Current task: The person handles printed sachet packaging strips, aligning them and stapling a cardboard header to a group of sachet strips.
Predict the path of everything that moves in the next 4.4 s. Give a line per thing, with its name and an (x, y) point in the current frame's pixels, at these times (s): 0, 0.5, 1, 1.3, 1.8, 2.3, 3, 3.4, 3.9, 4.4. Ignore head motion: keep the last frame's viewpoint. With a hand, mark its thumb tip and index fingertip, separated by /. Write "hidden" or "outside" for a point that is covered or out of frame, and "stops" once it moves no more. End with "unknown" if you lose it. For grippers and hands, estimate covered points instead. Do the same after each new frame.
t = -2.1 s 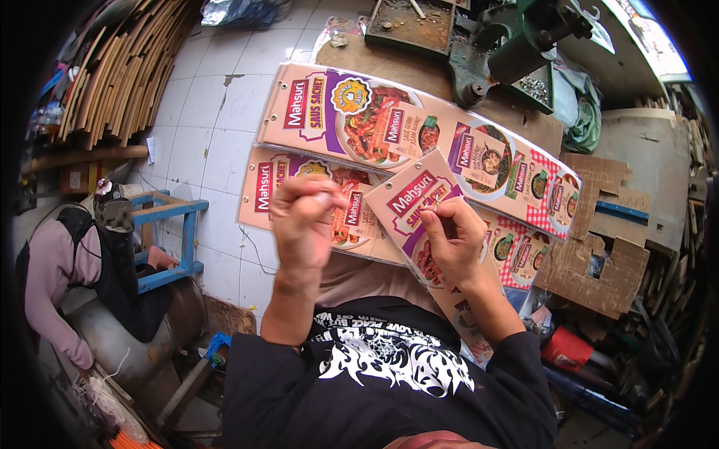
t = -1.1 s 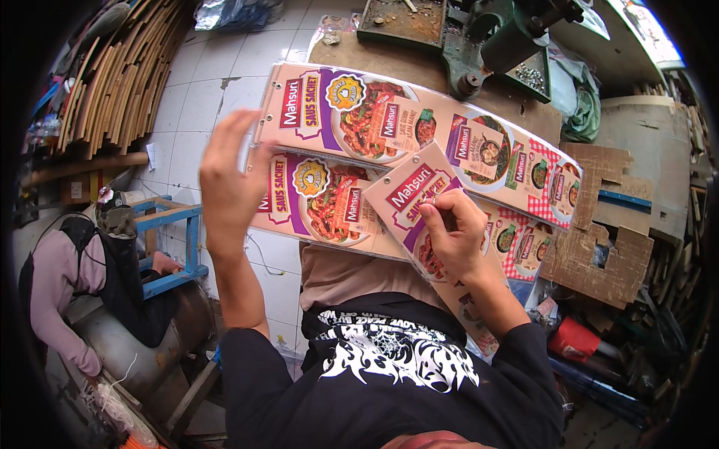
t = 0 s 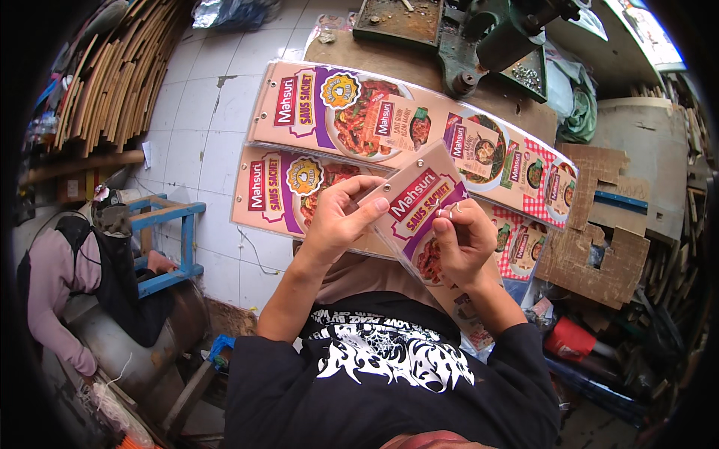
small bent metal wire tool: (446, 211) (454, 221) (449, 221) (447, 216) (438, 200) (436, 198) (443, 206) (443, 209) (438, 231) (437, 239)
left hand: (381, 200)/(388, 185) (380, 193)/(391, 196) (379, 196)/(381, 200) (380, 194)/(381, 198) (329, 159)/(335, 160) (203, 132)/(205, 136) (382, 181)/(389, 158) (382, 207)/(389, 185) (404, 236)/(405, 205) (411, 247)/(411, 214)
right hand: (433, 219)/(442, 218) (441, 230)/(452, 228) (438, 229)/(446, 225) (436, 225)/(443, 222) (433, 209)/(437, 209) (428, 206)/(431, 207) (434, 215)/(438, 214) (437, 221)/(443, 218) (428, 235)/(445, 237) (431, 241)/(444, 246)

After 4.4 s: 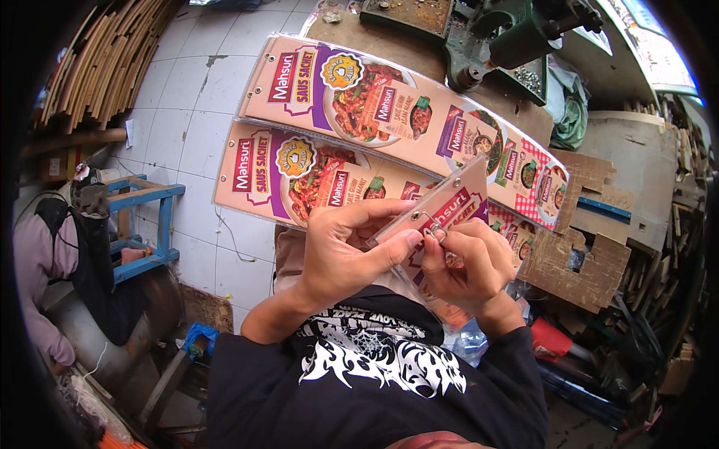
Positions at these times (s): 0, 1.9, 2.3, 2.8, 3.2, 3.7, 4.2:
pink Mahsuri printed sachet display strip: (447, 260) (451, 266) (451, 269) (449, 270) (442, 270) (428, 275) (420, 273)
small bent metal wire tool: (436, 231) (441, 236) (439, 239) (441, 237) (477, 190) (429, 210) (411, 202)
left hand: (409, 238)/(410, 204) (412, 243)/(406, 230) (410, 244)/(405, 230) (409, 242)/(405, 229) (390, 236)/(399, 197) (363, 247)/(388, 203) (357, 236)/(388, 194)
right hand: (429, 233)/(444, 239) (434, 236)/(450, 249) (430, 242)/(450, 255) (436, 245)/(448, 254) (471, 200)/(483, 202) (425, 223)/(435, 221) (410, 218)/(420, 214)

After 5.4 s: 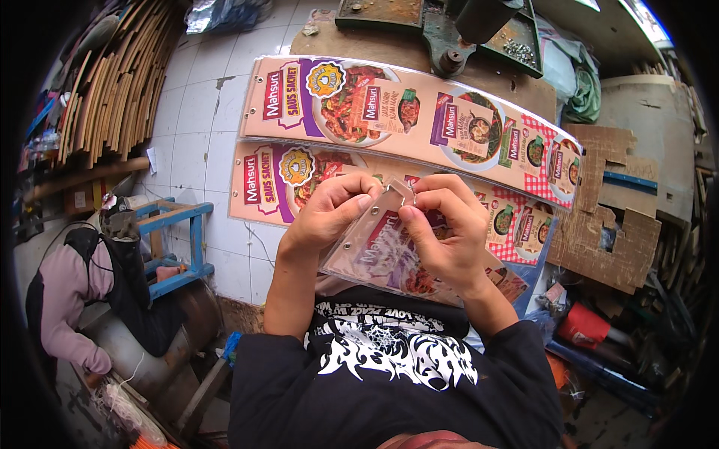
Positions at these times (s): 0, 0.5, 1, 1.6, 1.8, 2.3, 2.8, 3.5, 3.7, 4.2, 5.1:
pink Mahsuri printed sachet display strip: (420, 272) (434, 273) (423, 271) (436, 310) (409, 317) (385, 312) (386, 309) (389, 304) (380, 312) stops
small bent metal wire tool: (404, 196) (428, 199) (422, 203) (419, 275) (394, 260) (382, 269) (380, 272) (433, 252) (393, 275) (372, 288) (373, 286)
left hand: (371, 199)/(375, 201) (226, 161)/(222, 152) (380, 236)/(381, 199) (381, 244)/(378, 238) (378, 257)/(373, 248) (365, 263)/(360, 255) unknown
right hand: (404, 209)/(413, 206) (419, 211)/(430, 209) (422, 218)/(433, 212) (412, 295)/(419, 283) (392, 271)/(403, 263) (384, 275)/(395, 274) (380, 275)/(390, 275) (409, 258)/(425, 261) (388, 282)/(403, 282) (369, 288)/(382, 290) (372, 289)/(383, 290)

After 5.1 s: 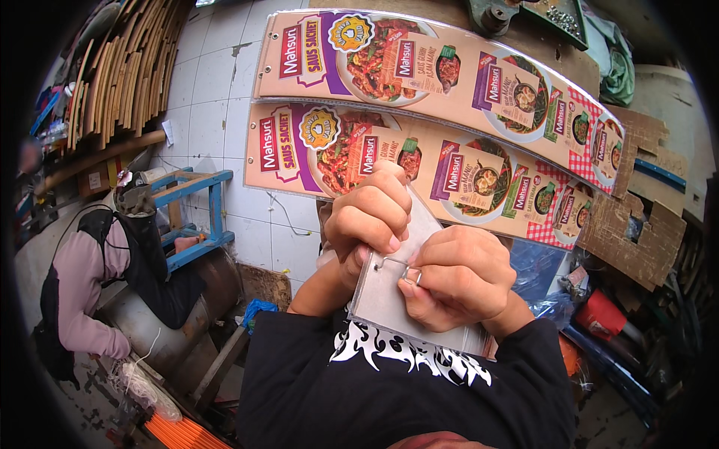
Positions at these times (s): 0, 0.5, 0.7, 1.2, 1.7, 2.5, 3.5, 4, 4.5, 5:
small bent metal wire tool: (407, 269) (410, 273) (468, 255) (411, 278) (409, 274) (410, 279) (410, 282) (410, 279) (446, 261) (410, 276)
left hand: (364, 267)/(390, 244) (368, 272)/(392, 249) (360, 273)/(388, 251) (361, 279)/(390, 250) (361, 275)/(390, 247) (362, 277)/(391, 247) (362, 282)/(393, 250) (361, 279)/(393, 250) stops
right hand: (405, 273)/(419, 275) (411, 269)/(427, 275) (443, 263)/(464, 271) (405, 279)/(420, 283) (405, 272)/(419, 278) (404, 278)/(418, 284) (403, 283)/(417, 288) (405, 278)/(419, 286) (428, 267)/(448, 282) (404, 279)/(421, 285)

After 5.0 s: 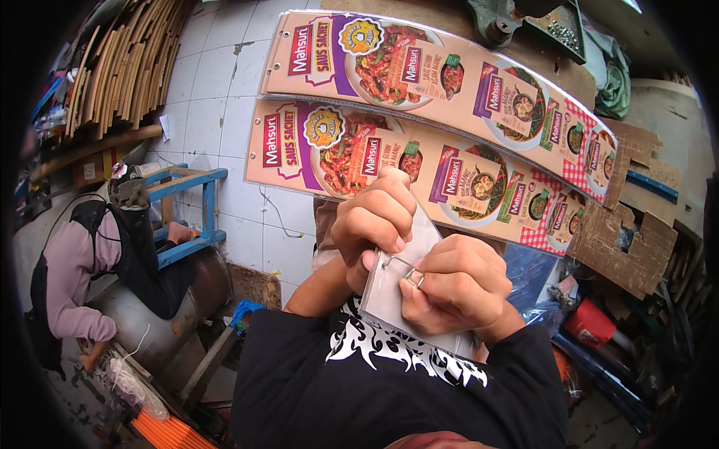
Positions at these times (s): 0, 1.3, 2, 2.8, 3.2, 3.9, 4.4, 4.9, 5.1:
pink Mahsuri printed sachet display strip: (411, 305) (422, 302) (417, 307) (488, 272) (483, 241) (547, 246) (545, 217) (541, 207) (541, 203)
small bent metal wire tool: (411, 273) (433, 261) (416, 263) (536, 210) (509, 203) (539, 186) (464, 228) (440, 227) (435, 225)
left hand: (367, 270)/(394, 243) (384, 263)/(406, 237) (374, 264)/(397, 238) (433, 174)/(421, 172) (420, 141)/(420, 141) (421, 210)/(446, 184) (418, 228)/(433, 195) (420, 226)/(423, 193) (421, 225)/(424, 194)
right hand: (405, 276)/(423, 282) (425, 262)/(441, 270) (410, 271)/(425, 271) (540, 221)/(537, 220) (509, 213)/(511, 212) (546, 195)/(553, 194) (459, 240)/(473, 242) (441, 236)/(454, 238) (439, 236)/(452, 238)

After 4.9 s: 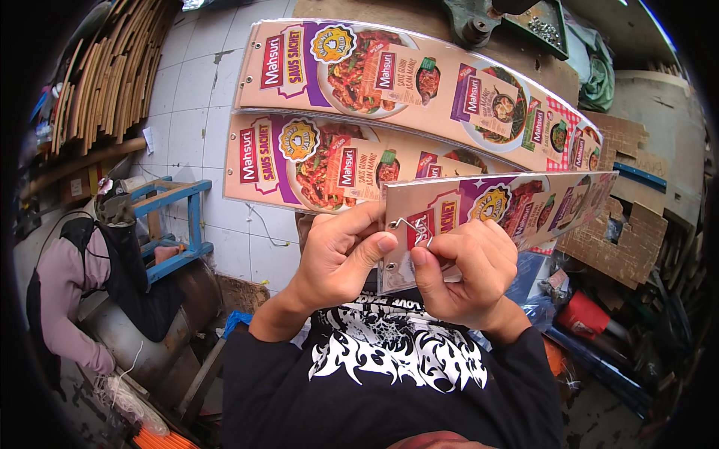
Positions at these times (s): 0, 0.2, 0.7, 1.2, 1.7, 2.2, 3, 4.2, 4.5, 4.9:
pink Mahsuri printed sachet display strip: (524, 211) (523, 207) (523, 212) (520, 211) (515, 203) (509, 198) (529, 181) (564, 116) (555, 100) (509, 103)
small bent metal wire tool: (418, 237) (413, 235) (402, 241) (393, 238) (432, 227) hidden hidden hidden hidden (621, 219)
left hand: (397, 238)/(400, 203) (398, 237)/(401, 203) (395, 235)/(402, 207) (389, 227)/(391, 199) (374, 208)/(382, 188) (372, 191)/(372, 185) (361, 132)/(362, 130) (242, 2)/(253, 8) (213, 8)/(225, 10) (190, 45)/(201, 42)
right hand: (420, 246)/(433, 248) (418, 247)/(430, 248) (411, 257)/(423, 265) (403, 248)/(418, 267) (425, 240)/(440, 242) (580, 206)/(579, 205) (616, 250)/(615, 244) (634, 249)/(636, 238) (632, 235)/(633, 223) (615, 231)/(615, 223)

